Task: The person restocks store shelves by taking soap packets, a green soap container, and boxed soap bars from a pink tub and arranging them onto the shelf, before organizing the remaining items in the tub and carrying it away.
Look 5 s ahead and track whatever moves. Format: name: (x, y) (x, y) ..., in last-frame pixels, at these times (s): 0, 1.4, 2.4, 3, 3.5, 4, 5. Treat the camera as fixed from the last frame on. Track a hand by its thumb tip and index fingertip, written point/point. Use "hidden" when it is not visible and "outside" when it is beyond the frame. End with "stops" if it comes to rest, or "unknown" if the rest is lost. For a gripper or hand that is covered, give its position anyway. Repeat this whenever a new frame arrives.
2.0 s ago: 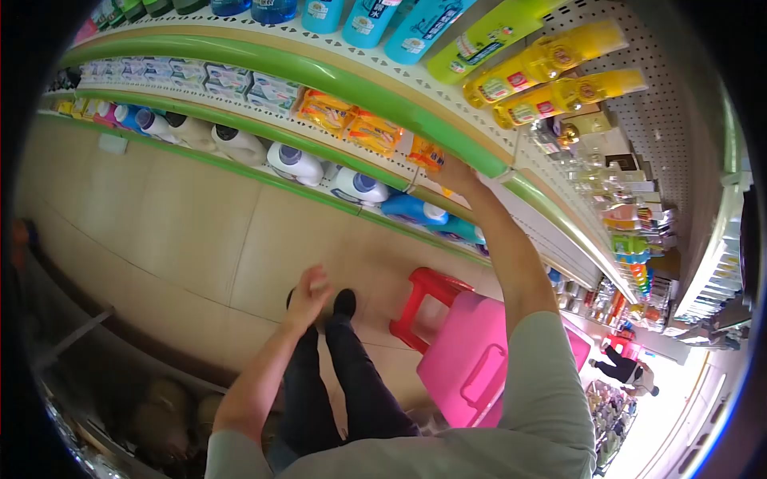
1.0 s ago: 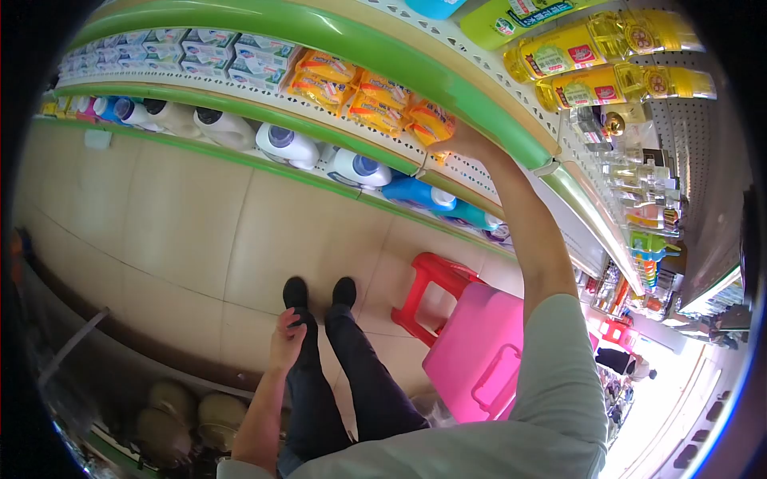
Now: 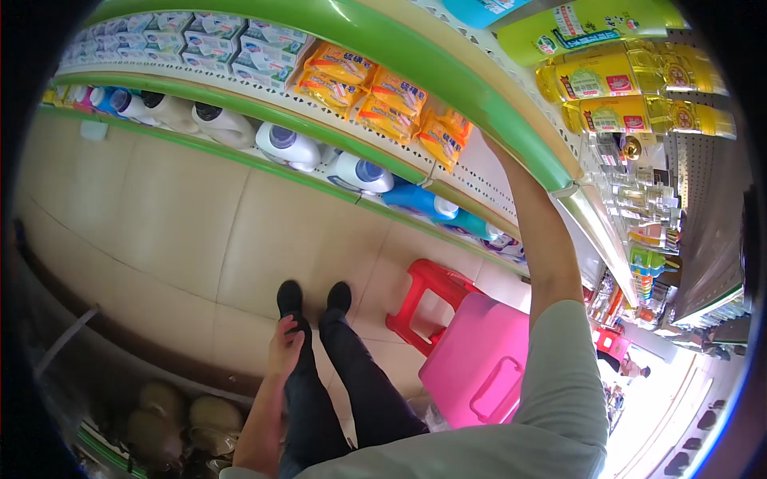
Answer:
right hand: (464, 133)/(477, 103) (443, 165)/(446, 123) (512, 464)/(526, 455) (530, 404)/(528, 405) (510, 399)/(509, 395) (493, 381)/(492, 376) (503, 386)/(495, 377)

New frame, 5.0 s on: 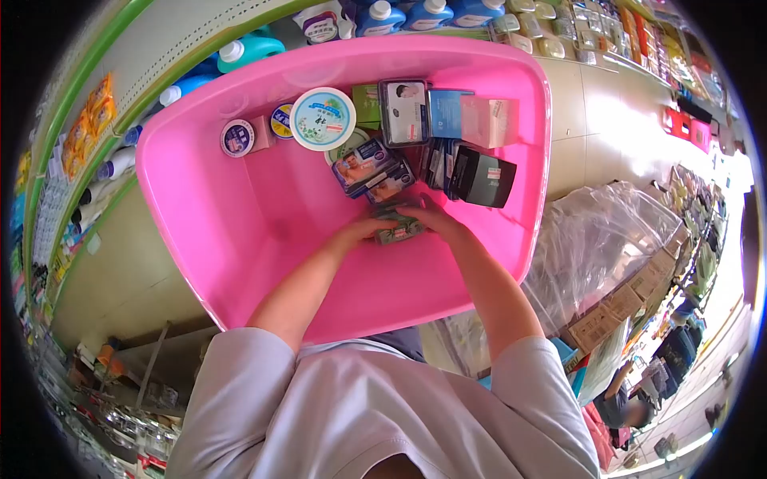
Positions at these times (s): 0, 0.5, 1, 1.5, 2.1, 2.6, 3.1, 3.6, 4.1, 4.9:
stack of green soap containers: (398, 223) (378, 239) (311, 285) (198, 328) (145, 342) (104, 159) (123, 84) (124, 87) (130, 85) (130, 78)
left hand: (400, 224)/(398, 206) (379, 243)/(364, 217) (289, 329)/(279, 250) (189, 395)/(166, 329) (159, 416)/(139, 365) (84, 187)/(101, 169) (96, 98)/(115, 102) (107, 96)/(119, 89) (118, 111)/(97, 99) (125, 101)/(102, 92)
right hand: (398, 209)/(408, 194) (377, 220)/(379, 223) (358, 309)/(346, 242) (197, 417)/(179, 293) (146, 425)/(109, 328) (74, 196)/(90, 139) unknown

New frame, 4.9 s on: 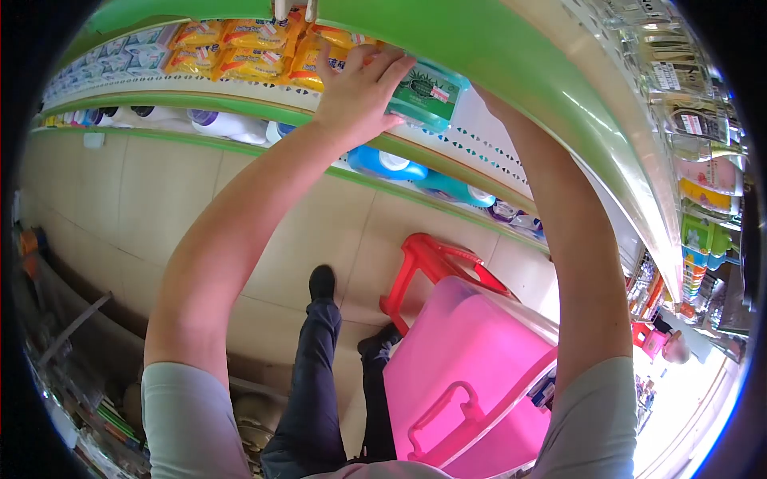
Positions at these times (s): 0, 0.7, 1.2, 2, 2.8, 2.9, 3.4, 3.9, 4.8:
stack of blue soap boxes: (502, 368) (502, 368) (502, 368) (501, 362) (494, 366) (493, 370) (480, 374) (497, 402) outside
stack of blue soap boxes: (509, 383) (509, 383) (509, 383) (503, 383) (487, 387) (486, 391) (472, 393) (486, 421) (582, 461)
left hand: (395, 115)/(409, 63) (427, 344)/(431, 312) (535, 433)/(512, 405) (522, 374)/(503, 371) (501, 374)/(485, 370) (506, 376)/(491, 372) (487, 374)/(477, 374) (529, 416)/(520, 413) outside
right hand: (418, 105)/(431, 62) (562, 317)/(570, 263) (538, 425)/(528, 419) (515, 370)/(501, 365) (507, 374)/(495, 370) (509, 374)/(495, 372) (497, 373)/(487, 373) (504, 389)/(489, 386) outside/(619, 438)

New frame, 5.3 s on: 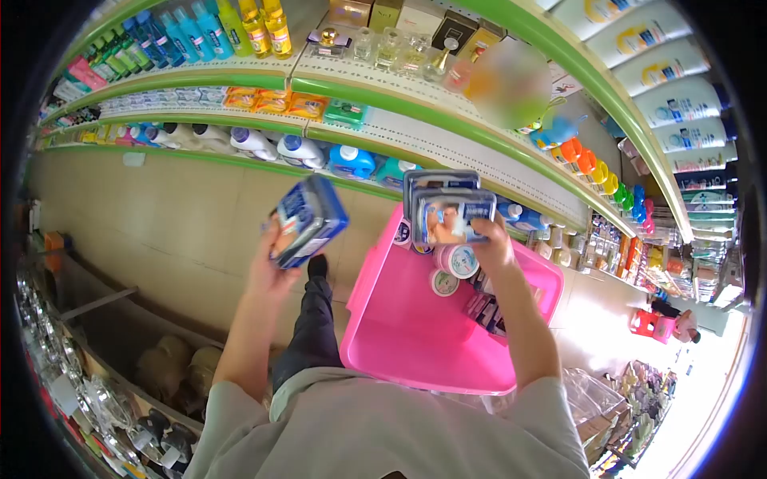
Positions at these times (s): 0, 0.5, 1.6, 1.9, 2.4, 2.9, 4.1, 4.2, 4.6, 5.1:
stack of blue soap boxes: (306, 220) (281, 208) (311, 196) (313, 200) (309, 208) (315, 210) (316, 203) (318, 201) (337, 169) (423, 137)
stack of blue soap boxes: (451, 213) (424, 149) (394, 124) (394, 124) (396, 122) (390, 121) stops
left hand: (271, 223)/(294, 213) (265, 213)/(268, 209) (302, 197)/(295, 190) (306, 201)/(298, 195) (301, 210)/(295, 205) (307, 212)/(300, 206) (309, 205)/(301, 198) (310, 204)/(301, 195) (338, 181)/(325, 161) (357, 180)/(343, 155)
right hand: (474, 226)/(465, 201) (431, 142)/(428, 139) (450, 100)/(442, 97) (428, 86)/(425, 85) (400, 136)/(394, 95) (386, 136)/(388, 95) (384, 137)/(376, 111) (384, 136)/(376, 111) (368, 172)/(351, 133) (434, 159)/(432, 127)

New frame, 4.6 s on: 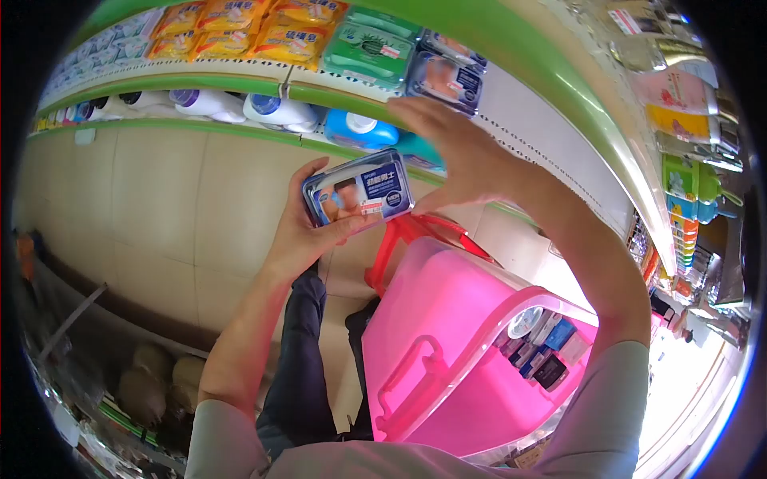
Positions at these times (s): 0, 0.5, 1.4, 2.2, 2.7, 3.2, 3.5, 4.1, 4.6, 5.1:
stack of blue soap boxes: (357, 192) (517, 133) (506, 112) (501, 107) stops
small black box: (550, 372) (550, 372) (550, 372) (550, 372) (547, 375) (464, 358) (452, 349) stops
stack of gray and white soap boxes: hidden (529, 356) (529, 356) (529, 356) (529, 356) (529, 356) (529, 356) (529, 356) (516, 349) (514, 353)
left hand: (360, 222)/(327, 162) (400, 219)/(367, 152) (350, 281)/(331, 229) (538, 430)/(541, 407) (496, 376)/(485, 355) (543, 342)/(524, 326) (538, 346)/(518, 327) (518, 339)/(510, 328) (488, 313)/(484, 308) (500, 324)/(492, 311)
right hand: (421, 197)/(393, 108) (526, 173)/(535, 116) (523, 151)/(534, 102) (563, 413)/(591, 395) (552, 395)/(567, 380) (473, 379)/(485, 358) (462, 365)/(483, 342) (535, 387)/(556, 377) (533, 377)/(555, 371) (532, 373)/(538, 368)

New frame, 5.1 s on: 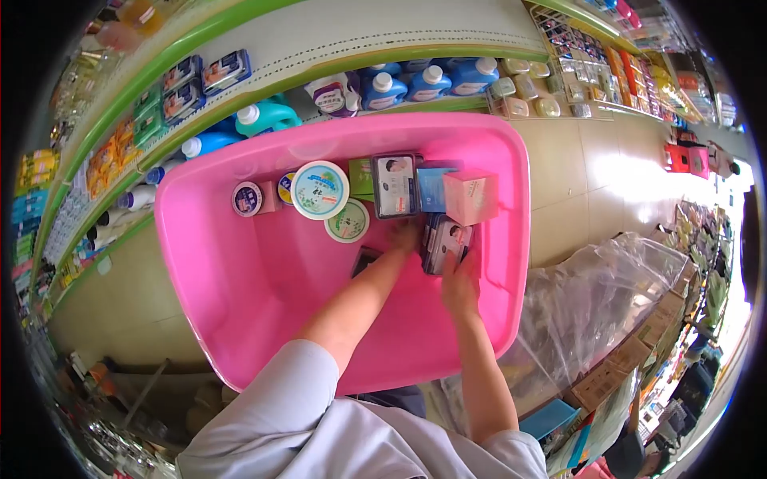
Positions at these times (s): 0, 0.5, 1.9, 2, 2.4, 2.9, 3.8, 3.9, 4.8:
stack of gray and white soap boxes: (446, 244) (448, 246) (425, 257) (419, 259) (410, 284) (377, 370) outside outside outside
left hand: (420, 221)/(412, 213) (435, 220)/(429, 211) (432, 226)/(428, 221) (431, 224)/(428, 218) (409, 243)/(407, 232) (349, 281)/(367, 260) (235, 437)/(262, 369) (246, 405)/(280, 354) (322, 438)/(389, 389)
right hand: (448, 257)/(472, 249) (472, 247)/(459, 235) (439, 225)/(414, 214) (429, 227)/(402, 216) (432, 253)/(406, 245) (422, 285)/(395, 286) (336, 396)/(298, 392) (322, 395)/(286, 389) (462, 403)/(386, 405)

